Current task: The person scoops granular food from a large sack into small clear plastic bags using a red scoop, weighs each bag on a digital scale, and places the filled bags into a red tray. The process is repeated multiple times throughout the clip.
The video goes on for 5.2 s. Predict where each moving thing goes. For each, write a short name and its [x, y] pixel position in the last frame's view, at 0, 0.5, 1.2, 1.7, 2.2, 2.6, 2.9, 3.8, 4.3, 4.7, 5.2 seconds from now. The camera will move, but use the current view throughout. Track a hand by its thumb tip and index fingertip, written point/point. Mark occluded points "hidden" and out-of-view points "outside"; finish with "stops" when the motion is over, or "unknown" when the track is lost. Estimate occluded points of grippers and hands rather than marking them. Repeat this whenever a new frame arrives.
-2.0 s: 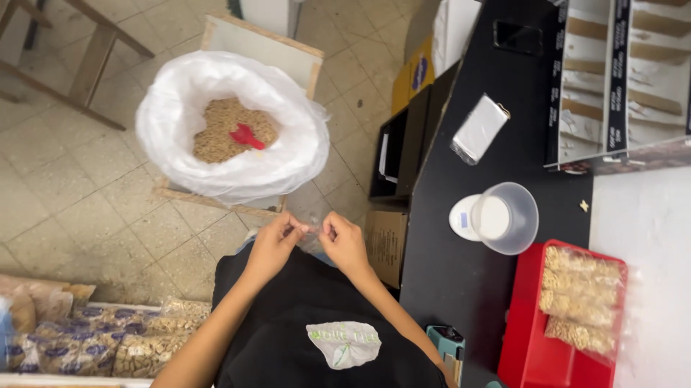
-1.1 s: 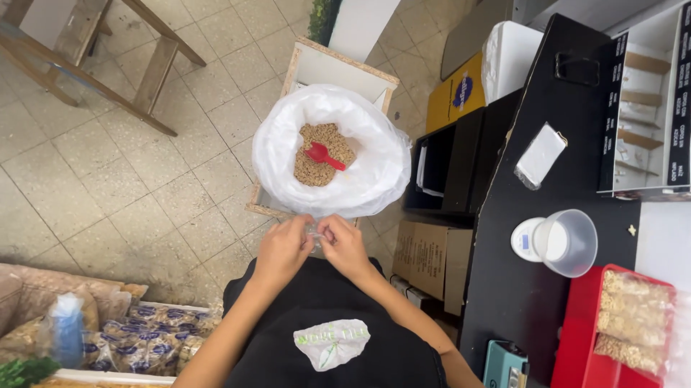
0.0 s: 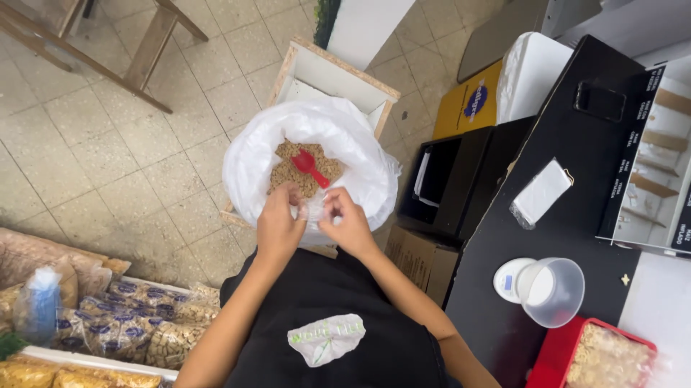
small clear plastic bag: [311, 212] [316, 205] [316, 197] [286, 216] [250, 238] [247, 241] [251, 240] [235, 247] [234, 254] [247, 247] [255, 241]
red plastic scoop: [309, 167] [309, 167] [309, 167] [309, 167] [303, 152] [280, 172] [296, 190] hidden hidden [310, 192] [301, 197]
left hand: [299, 205]/[297, 191] [304, 203]/[301, 198] [310, 210]/[312, 212] [271, 217]/[277, 220] [235, 239]/[245, 243] [231, 249]/[237, 242] [239, 245]/[243, 240] [228, 259]/[232, 253] [224, 266]/[228, 258] [231, 255]/[240, 253] [241, 248]/[246, 244]
right hand: [319, 222]/[326, 201] [328, 191]/[330, 188] [326, 201]/[322, 185] [325, 196]/[322, 192] [315, 158]/[316, 148] [289, 176]/[281, 170] [311, 178]/[301, 187] [318, 153]/[322, 155] [333, 181]/[331, 175] [317, 193]/[323, 192] [297, 191]/[300, 191]

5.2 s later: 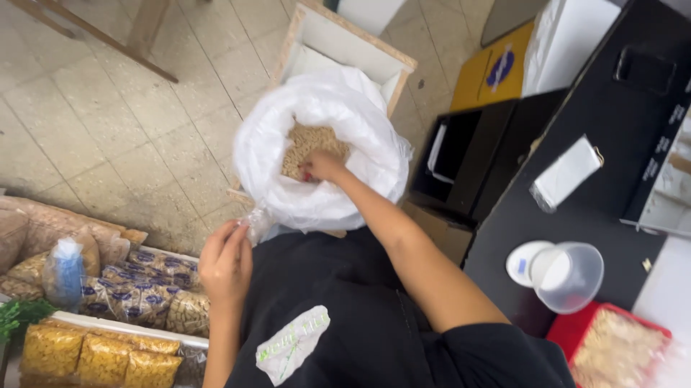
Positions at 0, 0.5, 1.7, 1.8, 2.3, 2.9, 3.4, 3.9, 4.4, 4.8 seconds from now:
small clear plastic bag: [257, 224] [259, 210] [285, 176] [286, 175] [294, 174] [312, 176] [323, 170] [328, 173] [321, 175] [317, 172]
red plastic scoop: [307, 175] [306, 164] [334, 164] [334, 164] [340, 172] [344, 191] [353, 180] [349, 177] [337, 182] [335, 179]
left hand: [242, 231]/[247, 228] [246, 218]/[252, 217] [274, 185]/[280, 177] [276, 188]/[282, 176] [283, 187]/[290, 172] [310, 184]/[316, 164] [317, 179]/[324, 157] [325, 181]/[330, 161] [318, 180]/[327, 164] [314, 182]/[323, 164]
right hand: [303, 168]/[306, 168] [317, 163]/[314, 161] [346, 182]/[347, 163] [346, 182]/[347, 164] [351, 188]/[351, 167] [358, 205]/[356, 182] [360, 196]/[356, 187] [354, 184]/[357, 180] [343, 187]/[346, 187] [346, 180]/[347, 182]

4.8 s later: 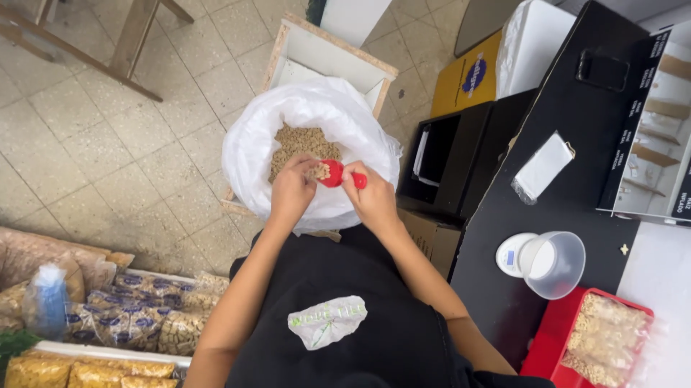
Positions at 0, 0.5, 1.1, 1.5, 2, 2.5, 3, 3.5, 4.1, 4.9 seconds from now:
small clear plastic bag: [314, 172] [306, 170] [299, 178] [281, 179] [282, 179] [275, 177] stops
red plastic scoop: [335, 174] [355, 170] [317, 178] [320, 156] [312, 140] [300, 171] [312, 135] [312, 149] [299, 134] [296, 162]
left hand: [312, 182]/[319, 164] [303, 179]/[309, 164] [290, 191]/[295, 195] [272, 203]/[279, 190] [264, 208]/[271, 201] [243, 208]/[254, 191] [241, 210]/[250, 195] [245, 207]/[251, 197] [245, 212]/[252, 199] [249, 210]/[256, 194]
right hand: [345, 174]/[346, 177] [364, 166]/[362, 171] [309, 187]/[316, 187] [320, 178]/[324, 168] [324, 147]/[321, 135] [315, 170]/[314, 175] [328, 139]/[321, 122] [326, 159]/[319, 142] [311, 138]/[310, 125] [309, 163]/[302, 159]

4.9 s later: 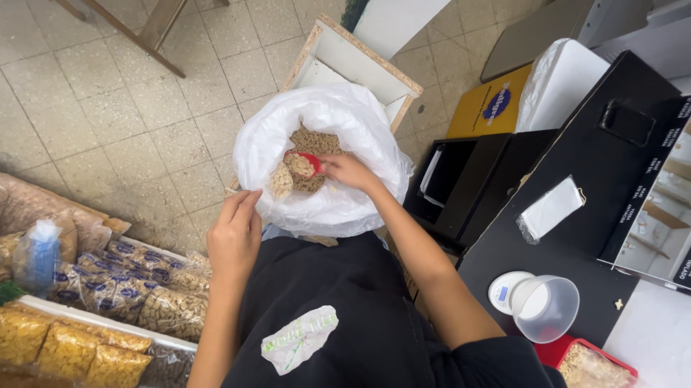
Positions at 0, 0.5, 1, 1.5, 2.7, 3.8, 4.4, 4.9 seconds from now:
small clear plastic bag: [280, 182] [281, 181] [282, 189] [300, 183] [300, 178] [284, 178] [282, 181] [280, 188]
red plastic scoop: [306, 164] [330, 167] [335, 179] [322, 206] [347, 184] [309, 164] [312, 163] [331, 173]
left hand: [251, 206]/[261, 192] [257, 204]/[267, 188] [270, 201]/[281, 183] [298, 192]/[308, 174] [289, 189]/[304, 171] [244, 203]/[258, 188] [247, 204]/[261, 188] [264, 203]/[276, 184]
right hand: [319, 167]/[312, 161] [338, 183]/[343, 164] [349, 193]/[352, 173] [354, 215]/[355, 198] [366, 192]/[369, 188] [322, 171]/[311, 172] [334, 169]/[318, 163] [348, 192]/[348, 177]

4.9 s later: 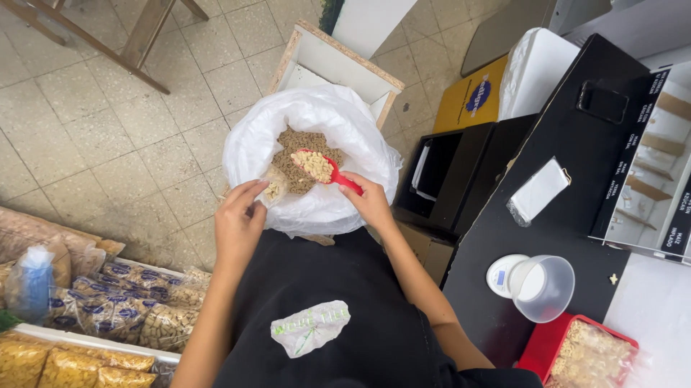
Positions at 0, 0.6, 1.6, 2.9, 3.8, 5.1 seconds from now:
small clear plastic bag: [272, 188] [278, 185] [308, 181] [301, 171] [363, 205] [338, 222]
red plastic scoop: [321, 168] [328, 167] [330, 185] [320, 163] [308, 159] [308, 159]
left hand: [257, 203]/[268, 184] [268, 196]/[279, 175] [301, 191]/[312, 172] [295, 184]/[309, 166] [362, 208]/[369, 212] [345, 232]/[363, 218]
right hand: [340, 188]/[338, 173] [344, 189]/[344, 175] [347, 202]/[343, 195] [332, 175]/[325, 170] [333, 217]/[341, 192] [311, 224]/[330, 204]

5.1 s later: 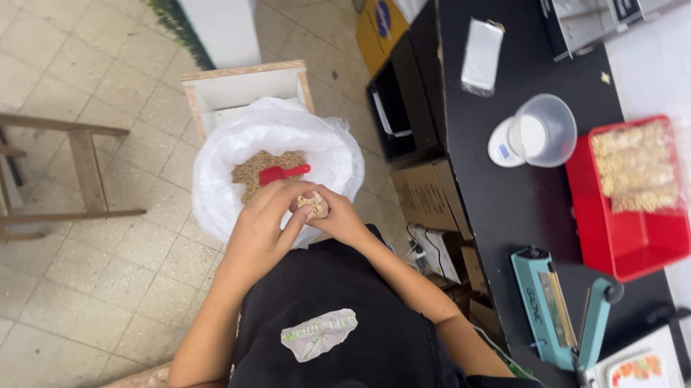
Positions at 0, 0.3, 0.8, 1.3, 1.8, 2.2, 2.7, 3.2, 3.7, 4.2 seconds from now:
small clear plastic bag: [311, 205] [343, 198] [436, 185] [531, 188] [575, 175] [608, 139] [569, 134] [558, 136] [567, 133] [567, 133]
left hand: [312, 207]/[317, 187] [356, 213]/[357, 189] [469, 205]/[489, 159] [528, 184]/[520, 178] [565, 178]/[583, 163] [599, 130]/[610, 131] [540, 141]/[557, 127] [532, 144]/[550, 129] [539, 140]/[557, 119] [541, 138]/[555, 116]
right hand: [302, 223]/[305, 197] [325, 214]/[331, 194] [416, 197]/[426, 172] [489, 195]/[505, 178] [527, 183]/[547, 165] [561, 147]/[587, 127] [557, 149]/[574, 129] [548, 142]/[558, 131] [554, 145]/[583, 124] [561, 150]/[594, 128]

